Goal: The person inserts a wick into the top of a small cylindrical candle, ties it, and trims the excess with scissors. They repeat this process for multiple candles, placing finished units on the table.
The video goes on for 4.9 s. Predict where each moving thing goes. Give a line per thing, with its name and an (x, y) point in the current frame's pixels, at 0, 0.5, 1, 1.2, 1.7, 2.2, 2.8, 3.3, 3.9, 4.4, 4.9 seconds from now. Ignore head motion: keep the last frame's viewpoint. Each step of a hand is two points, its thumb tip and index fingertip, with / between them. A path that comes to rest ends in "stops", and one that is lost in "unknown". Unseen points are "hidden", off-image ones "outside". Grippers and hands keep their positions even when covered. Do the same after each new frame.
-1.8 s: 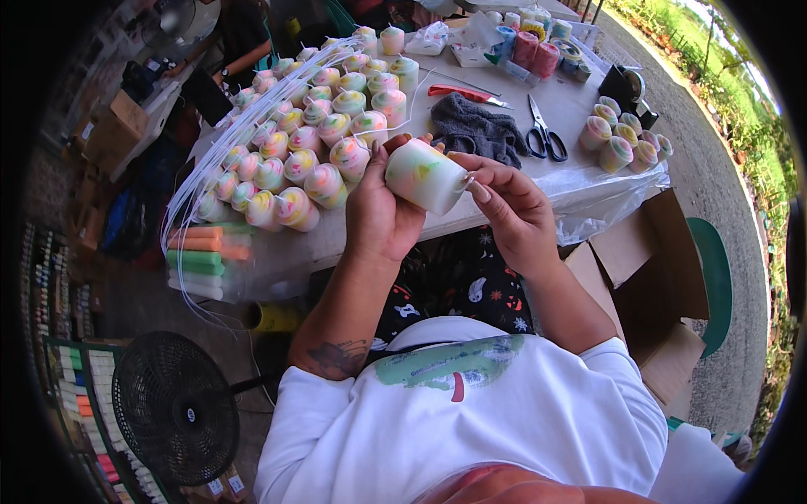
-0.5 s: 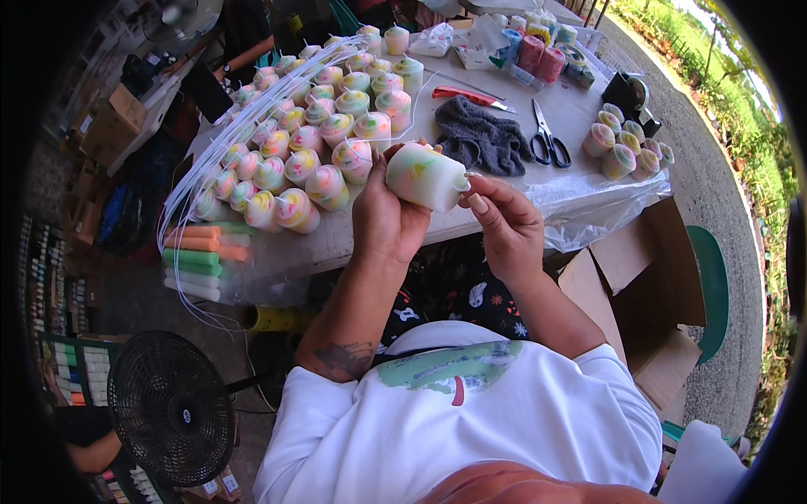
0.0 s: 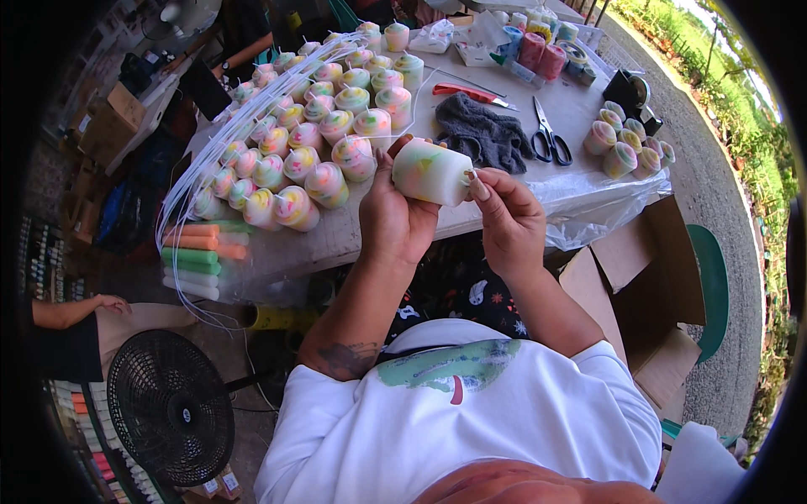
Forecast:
white candle with green and multicolour flecks: (431, 173) (429, 175) (427, 174) (426, 173) (421, 176) (422, 186) (437, 265) (443, 209) (454, 209) (451, 211) (447, 222)
dark-handled scissors: (546, 132) (546, 132) (546, 132) (546, 132) (546, 132) (546, 132) (546, 132) (545, 129) (563, 191) (546, 206) (560, 199)
long white wick string: (396, 134) (395, 132) (396, 134) (394, 133) (398, 136) (389, 143) (400, 205) (360, 212) (353, 211) stops
left hand: (375, 152)/(413, 137) (372, 152)/(406, 134) (367, 152)/(400, 138) (366, 152)/(398, 138) (356, 151)/(390, 142) (367, 155)/(406, 145) (435, 322)/(397, 209) (469, 234)/(452, 187) (467, 226)/(458, 185) (463, 227)/(456, 184) (460, 234)/(453, 187)
right hand: (475, 193)/(470, 177) (475, 199)/(478, 184) (469, 205)/(477, 193) (468, 206)/(476, 193) (462, 209)/(463, 192) (439, 235)/(445, 155) (450, 282)/(442, 227) (547, 153)/(556, 150) (537, 224)/(544, 154) (518, 235)/(544, 172) (514, 229)/(527, 166)

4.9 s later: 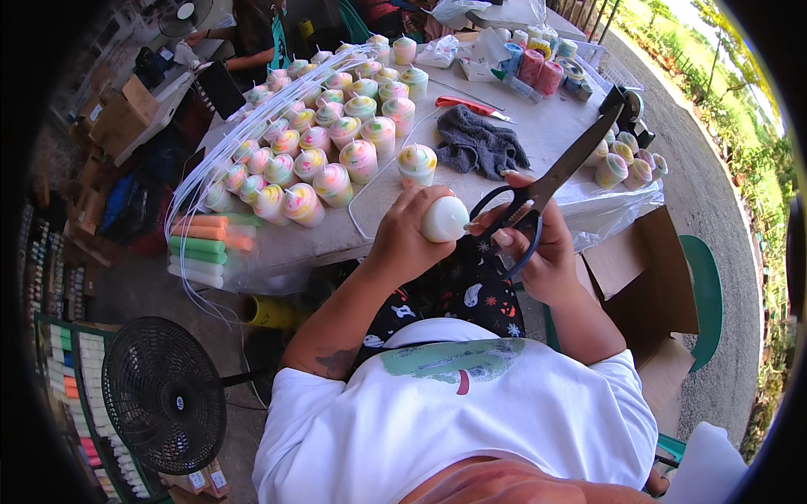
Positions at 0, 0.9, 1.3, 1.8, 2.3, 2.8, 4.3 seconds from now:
white candle with green and multicolour flecks: (443, 219) (333, 246) (354, 248) (355, 281) (365, 291) (373, 288) (367, 183)
dark-handled scissors: (541, 193) (475, 249) (464, 255) (453, 283) (433, 276) (439, 269) (536, 148)
long white wick string: (352, 205) (371, 207) (369, 189) (383, 199) (387, 203) (383, 196) (504, 254)
left hand: (455, 232)/(448, 187) (281, 236)/(326, 213) (315, 242)/(356, 221) (321, 255)/(371, 210) (334, 264)/(388, 220) (344, 262)/(393, 216) (387, 287)/(389, 273)
right hand: (502, 224)/(514, 167) (477, 272)/(463, 264) (469, 295)/(449, 266) (475, 323)/(445, 296) (453, 311)/(422, 287) (444, 306)/(430, 281) (624, 197)/(602, 175)

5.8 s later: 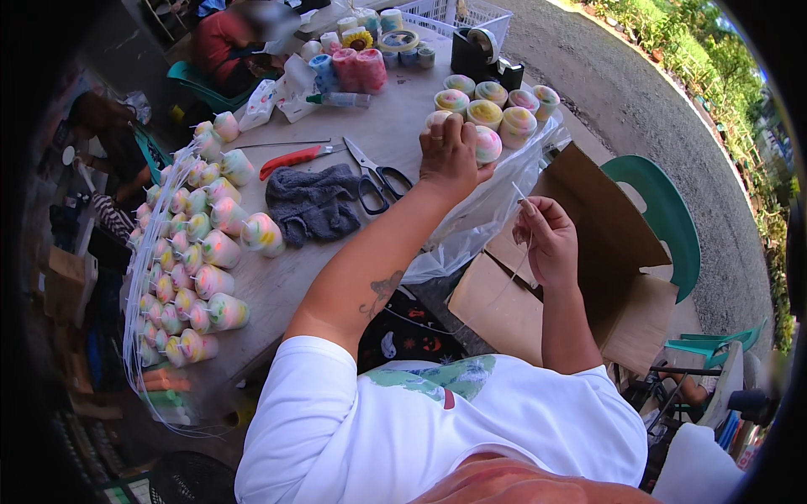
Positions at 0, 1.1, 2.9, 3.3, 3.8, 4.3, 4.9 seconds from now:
pastel candle with pink swirl top: (480, 146) (247, 329) (290, 346) (321, 318) (295, 203) (321, 196) (250, 227)
long white wick string: (526, 239) (290, 327) (261, 309) (261, 221) (332, 251) (344, 249) (316, 272)
left hand: (490, 168)/(469, 121) (236, 315)/(259, 291) (259, 313)/(272, 277) (205, 125)/(205, 115) (300, 217)/(289, 183) (346, 188)/(301, 166) (239, 213)/(261, 189)
right hand: (530, 206)/(523, 205) (311, 335)/(293, 331) (335, 352)/(328, 299) (362, 297)/(340, 309) (328, 187)/(316, 210) (358, 290)/(354, 278) (374, 303)/(347, 269)

